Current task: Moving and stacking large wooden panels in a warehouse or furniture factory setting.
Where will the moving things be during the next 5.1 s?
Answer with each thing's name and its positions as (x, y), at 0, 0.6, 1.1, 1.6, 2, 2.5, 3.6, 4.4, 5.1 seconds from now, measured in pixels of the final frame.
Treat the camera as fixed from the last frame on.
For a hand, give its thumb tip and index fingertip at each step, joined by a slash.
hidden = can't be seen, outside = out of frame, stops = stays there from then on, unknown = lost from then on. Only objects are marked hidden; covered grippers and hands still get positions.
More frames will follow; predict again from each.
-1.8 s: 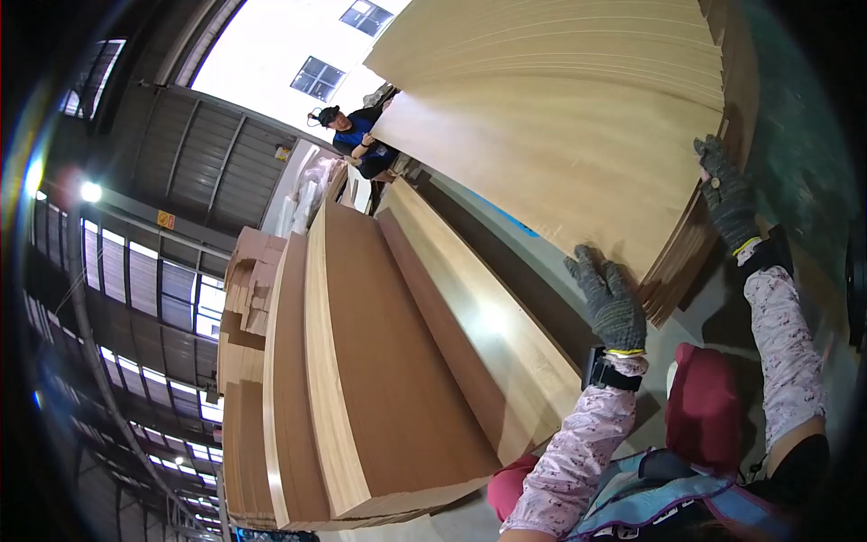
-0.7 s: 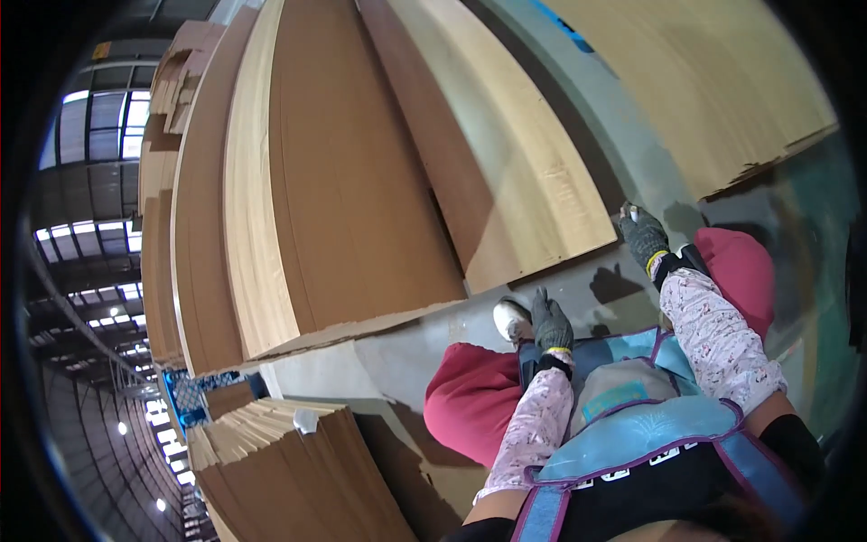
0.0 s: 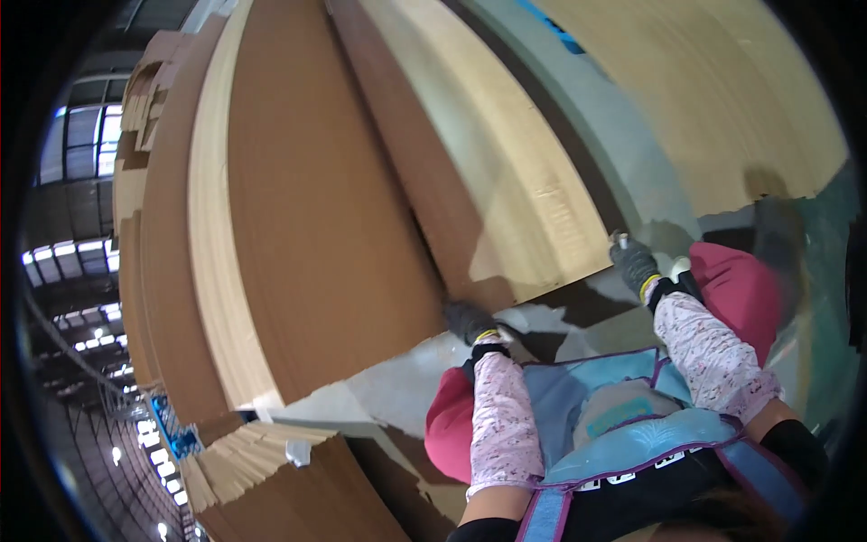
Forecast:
light wood-grain panel: (467, 149) (461, 143) (468, 126) (465, 121) (391, 170) (420, 159) outside hidden (725, 8)
left hand: (466, 305)/(458, 303) (469, 305)/(457, 300) (503, 280)/(477, 276) (541, 258)/(529, 252) (405, 357)/(388, 336) (417, 351)/(392, 331) (475, 340)/(483, 287) (770, 214)/(770, 182) (668, 181)/(635, 124)
right hand: (610, 250)/(612, 241) (612, 231)/(618, 238) (657, 210)/(656, 218) (628, 238)/(631, 222) (513, 285)/(517, 272) (528, 285)/(532, 270) (783, 185)/(777, 149) (829, 247)/(823, 227) (835, 208)/(845, 197)

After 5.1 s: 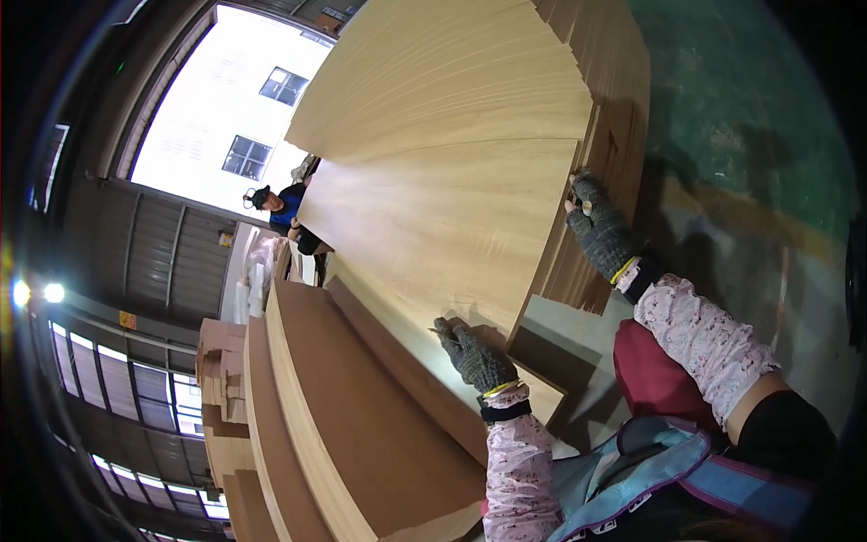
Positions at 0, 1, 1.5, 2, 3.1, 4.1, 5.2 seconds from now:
light wood-grain panel: (440, 230) (443, 190) stops
left hand: (459, 328)/(446, 318) (491, 355)/(483, 342) (466, 483)/(468, 475) (476, 464)/(476, 461) (481, 458)/(485, 456) stops
right hand: (570, 204)/(574, 181) (563, 218)/(570, 202) (551, 241)/(558, 217) (552, 243)/(561, 216) (555, 238)/(561, 205) stops

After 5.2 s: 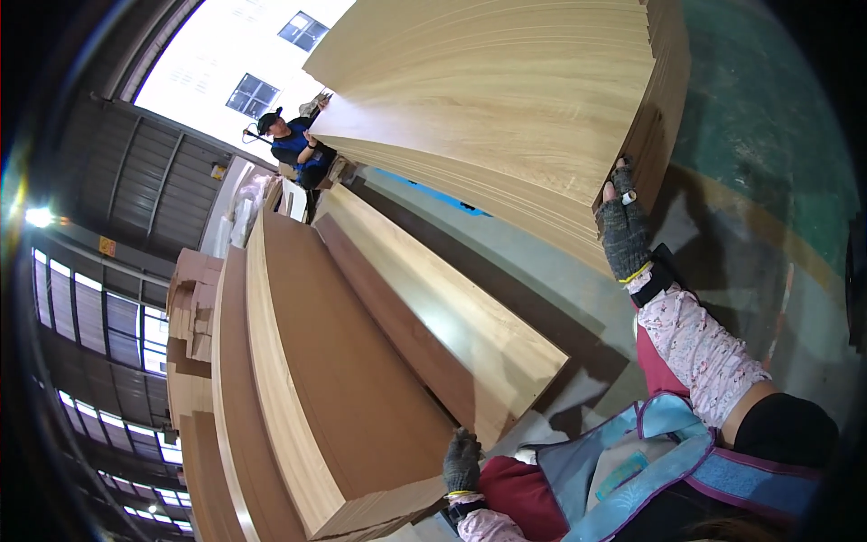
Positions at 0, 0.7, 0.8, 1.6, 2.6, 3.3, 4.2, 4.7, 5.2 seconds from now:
light wood-grain panel: (431, 305) (431, 305) (431, 305) (431, 305) (439, 338) (442, 302) (381, 337) (376, 346) (391, 349)
left hand: (471, 441)/(469, 431) (472, 434)/(470, 426) (472, 429)/(473, 424) (464, 450)/(464, 442) (496, 448)/(495, 446) (514, 417)/(495, 421) (472, 405)/(462, 391) (436, 442)/(426, 422) (424, 454)/(409, 445)
right hand: (609, 187)/(616, 161) (586, 245)/(584, 214) (538, 381)/(525, 364) (560, 462)/(559, 452) (576, 352)/(582, 341) (602, 314)/(604, 315) (461, 401)/(461, 384) (494, 425)/(490, 432) (506, 415)/(505, 406)

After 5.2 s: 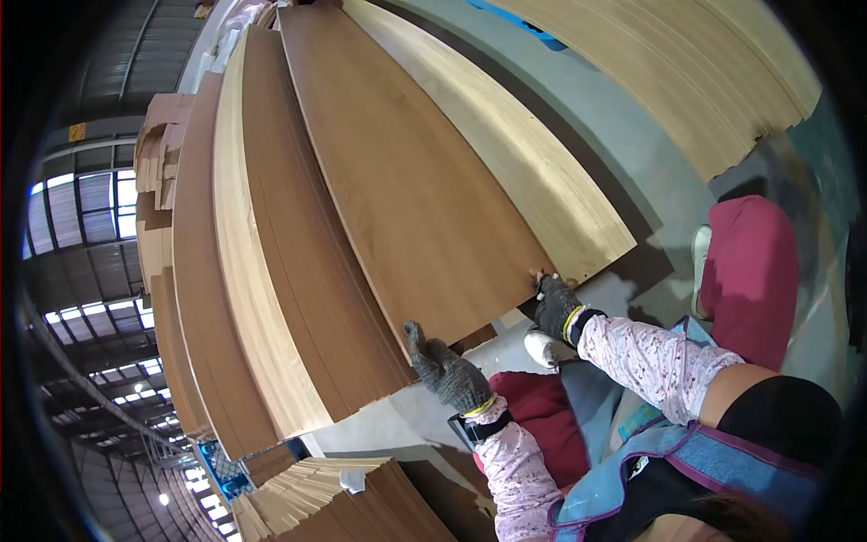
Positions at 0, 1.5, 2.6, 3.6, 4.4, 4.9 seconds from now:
light wood-grain panel: (406, 176) (427, 55) outside outside outside (606, 16)
left hand: (436, 342)/(415, 327) (479, 309)/(450, 298) (527, 136)/(504, 100) (573, 154)/(554, 74) (660, 71)/(560, 34) (641, 220)/(598, 184)
right hand: (526, 290)/(524, 278) (667, 119)/(655, 93) (740, 87)/(742, 69) (757, 98)/(763, 82) (755, 72)/(761, 58) (771, 145)/(760, 108)

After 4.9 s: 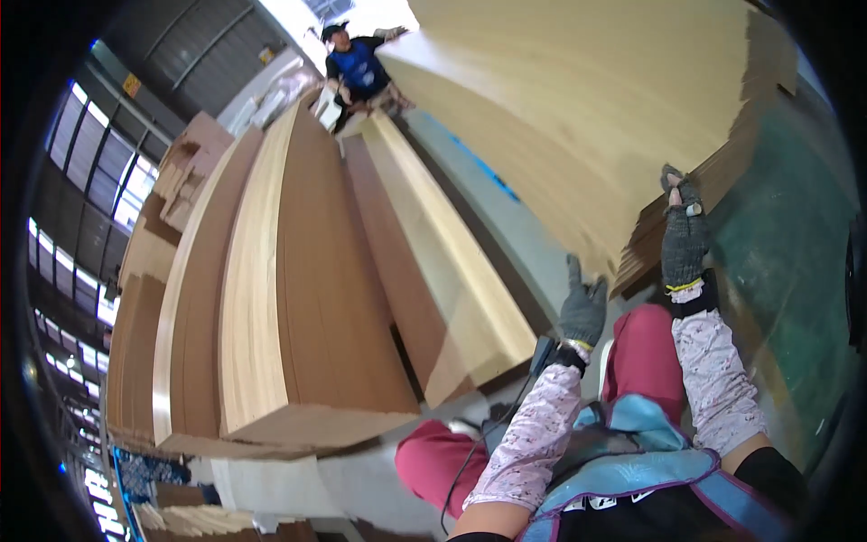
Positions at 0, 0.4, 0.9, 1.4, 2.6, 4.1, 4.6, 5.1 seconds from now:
light wood-grain panel: (433, 251) (433, 251) (417, 294) (460, 307) (455, 315) (460, 320) stops
left hand: (602, 280)/(572, 260) (497, 416)/(490, 413) (428, 417)/(419, 414) (478, 437)/(472, 435) (462, 401)/(458, 400) (490, 395)/(499, 402) stops
right hand: (676, 193)/(669, 177) (533, 322)/(535, 315) (542, 352)/(545, 345) (573, 354)/(575, 349) (560, 316)/(564, 309) (518, 381)/(514, 368) stops

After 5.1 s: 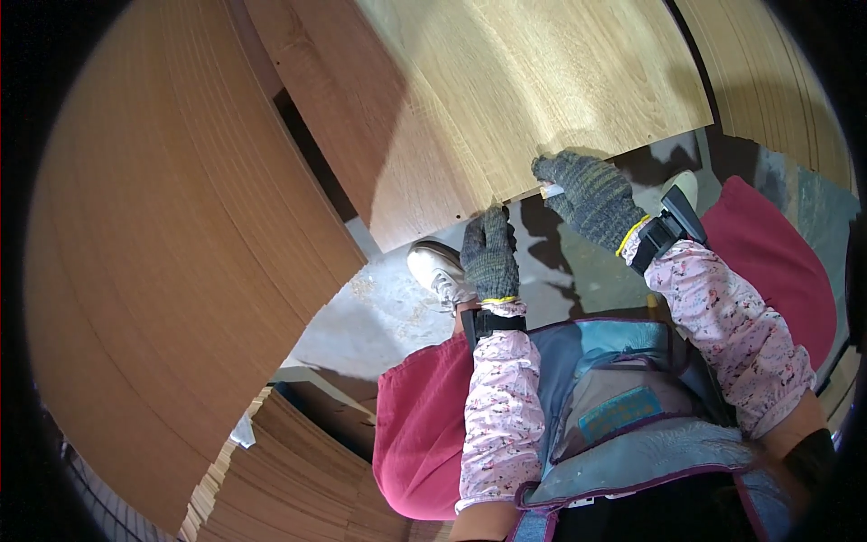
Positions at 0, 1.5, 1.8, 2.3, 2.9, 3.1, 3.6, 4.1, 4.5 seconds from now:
left hand: (496, 211)/(505, 220) (484, 209)/(496, 223) (487, 205)/(495, 220) (490, 213)/(499, 223) (485, 209)/(482, 212) (479, 215)/(479, 218) (478, 210)/(485, 220) (486, 212)/(488, 222) (489, 218)/(488, 229)

